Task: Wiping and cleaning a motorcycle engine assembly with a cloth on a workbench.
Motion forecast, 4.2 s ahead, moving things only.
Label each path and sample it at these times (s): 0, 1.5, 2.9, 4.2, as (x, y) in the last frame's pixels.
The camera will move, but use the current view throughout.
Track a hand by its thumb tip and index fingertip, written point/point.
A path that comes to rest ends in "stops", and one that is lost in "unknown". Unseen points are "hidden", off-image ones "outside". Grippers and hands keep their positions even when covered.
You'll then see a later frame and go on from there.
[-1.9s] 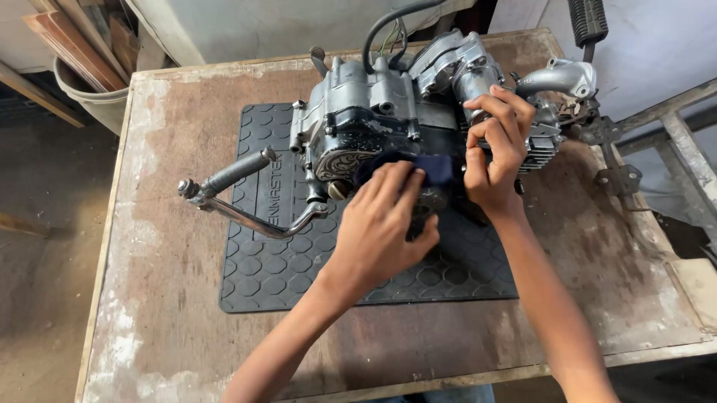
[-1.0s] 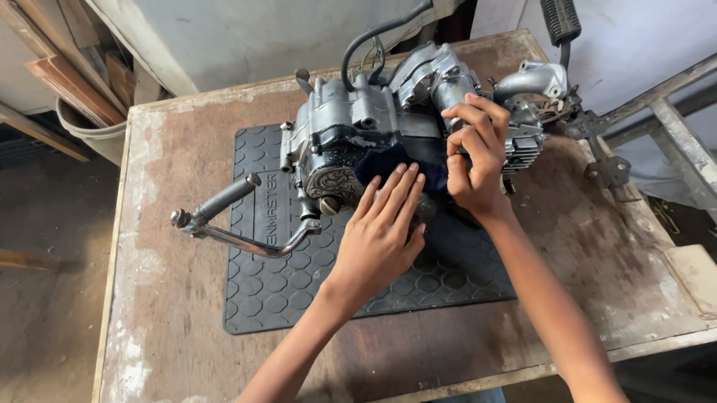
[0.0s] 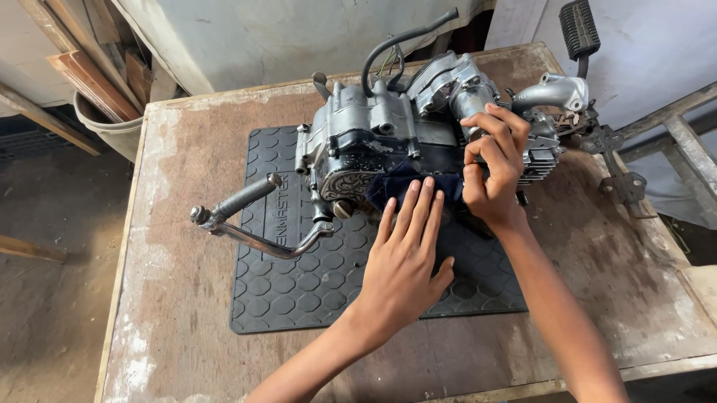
dark blue cloth: (411, 187) (412, 191) (420, 185) (436, 188)
left hand: (447, 260)/(440, 192) (441, 241)/(435, 188) (448, 237)/(453, 188) (436, 246)/(443, 185)

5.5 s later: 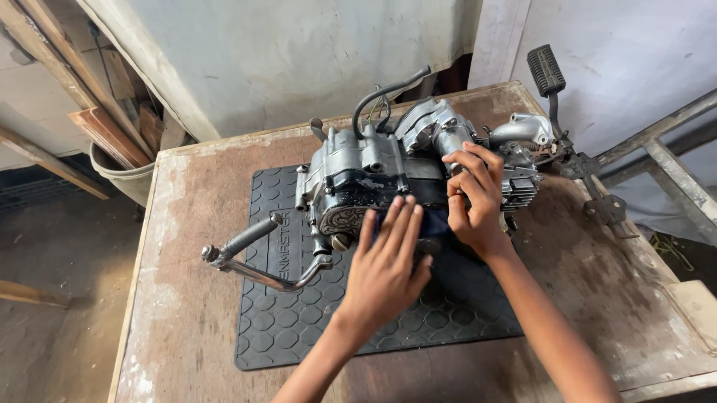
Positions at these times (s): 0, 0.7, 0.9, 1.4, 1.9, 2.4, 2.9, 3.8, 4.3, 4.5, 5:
dark blue cloth: (412, 219) (405, 224) (406, 217) (403, 215) (400, 202) (397, 200) (411, 215) (411, 213) (401, 222) (410, 218) (410, 225)
left hand: (428, 257)/(418, 206) (436, 267)/(413, 218) (429, 260)/(424, 213) (446, 272)/(435, 216) (423, 238)/(405, 192) (418, 243)/(397, 192) (436, 265)/(415, 204) (426, 254)/(411, 198) (446, 275)/(436, 217) (438, 259)/(417, 203) (450, 269)/(417, 213)

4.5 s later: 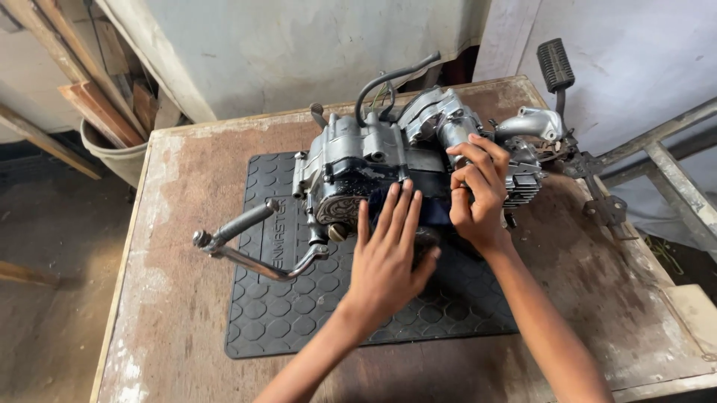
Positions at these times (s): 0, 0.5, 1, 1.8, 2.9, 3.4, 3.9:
left hand: (437, 251)/(419, 193) (449, 262)/(419, 203) (448, 271)/(423, 213) (440, 241)/(390, 197) (447, 270)/(428, 214) (446, 260)/(422, 201) (437, 246)/(415, 192)

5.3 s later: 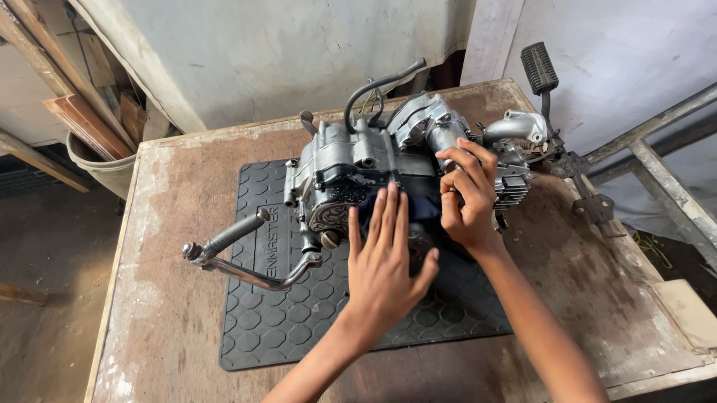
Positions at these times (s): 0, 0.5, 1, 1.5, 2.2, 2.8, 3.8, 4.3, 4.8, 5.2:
dark blue cloth: (401, 207) (406, 212) (406, 219) (408, 224) (404, 215) (403, 207) (403, 209) (407, 218) (410, 229) (409, 227)
left hand: (434, 252)/(399, 196) (429, 251)/(403, 198) (432, 254)/(408, 201) (439, 263)/(409, 209) (424, 268)/(408, 214) (422, 258)/(404, 202) (438, 260)/(404, 204) (444, 266)/(404, 214) (449, 278)/(417, 224) (442, 270)/(411, 217)

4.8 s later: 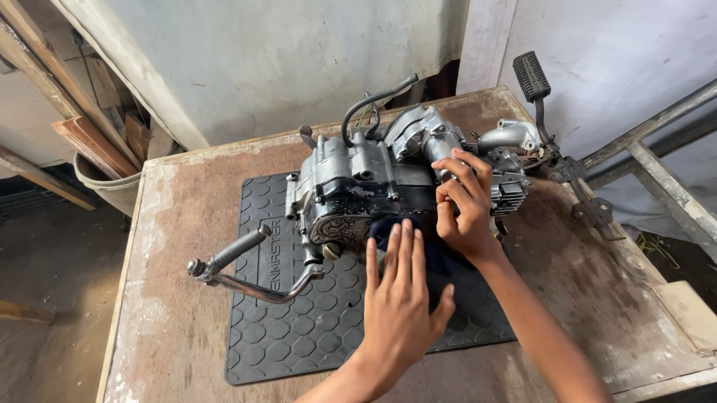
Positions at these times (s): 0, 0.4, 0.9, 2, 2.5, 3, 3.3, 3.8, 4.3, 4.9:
dark blue cloth: (408, 240) (407, 237) (410, 244) (407, 240) (412, 241) (404, 229) (400, 229) (405, 237) (402, 226) (399, 217)
left hand: (447, 287)/(414, 234) (440, 279)/(408, 227) (443, 294)/(414, 238) (425, 282)/(405, 217) (404, 258)/(408, 232) (423, 274)/(404, 224) (417, 274)/(398, 222) (424, 280)/(398, 223) (431, 276)/(407, 222) (432, 275)/(405, 214)

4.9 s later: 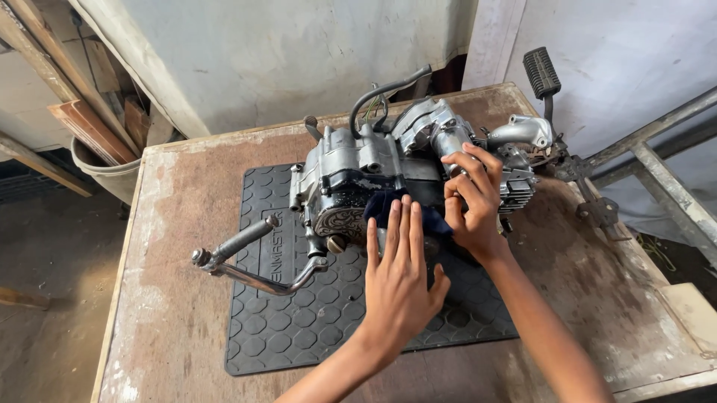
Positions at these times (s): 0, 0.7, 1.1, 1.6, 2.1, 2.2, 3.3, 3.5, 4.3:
dark blue cloth: (406, 212) (409, 223) (406, 223) (408, 227) (407, 220) (405, 208) (410, 233) (410, 218) (411, 227)
left hand: (438, 270)/(413, 209) (432, 282)/(417, 229) (436, 290)/(415, 230) (449, 286)/(417, 233) (444, 274)/(415, 222) (436, 256)/(411, 206) (455, 288)/(425, 235) (443, 264)/(421, 214) (451, 282)/(430, 229)

